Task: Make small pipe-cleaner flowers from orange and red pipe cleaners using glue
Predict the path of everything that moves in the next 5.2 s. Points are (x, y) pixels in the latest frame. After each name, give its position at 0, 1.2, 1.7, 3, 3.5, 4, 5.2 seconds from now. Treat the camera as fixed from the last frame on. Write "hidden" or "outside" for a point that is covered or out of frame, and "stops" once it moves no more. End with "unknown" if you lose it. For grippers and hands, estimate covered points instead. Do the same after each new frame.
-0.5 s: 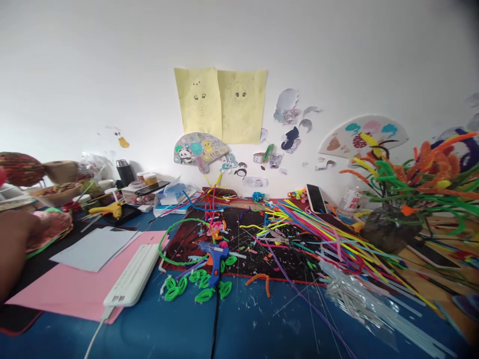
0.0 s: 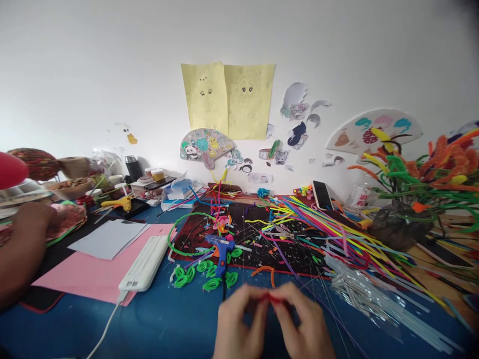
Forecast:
small red pipe-cleaner piece: hidden (248, 232) (247, 225) (178, 205) (180, 204) (182, 203) (235, 221)
blue hot glue gun: (222, 248) (222, 248) (222, 248) (230, 223) (223, 234) (231, 228) (268, 244)

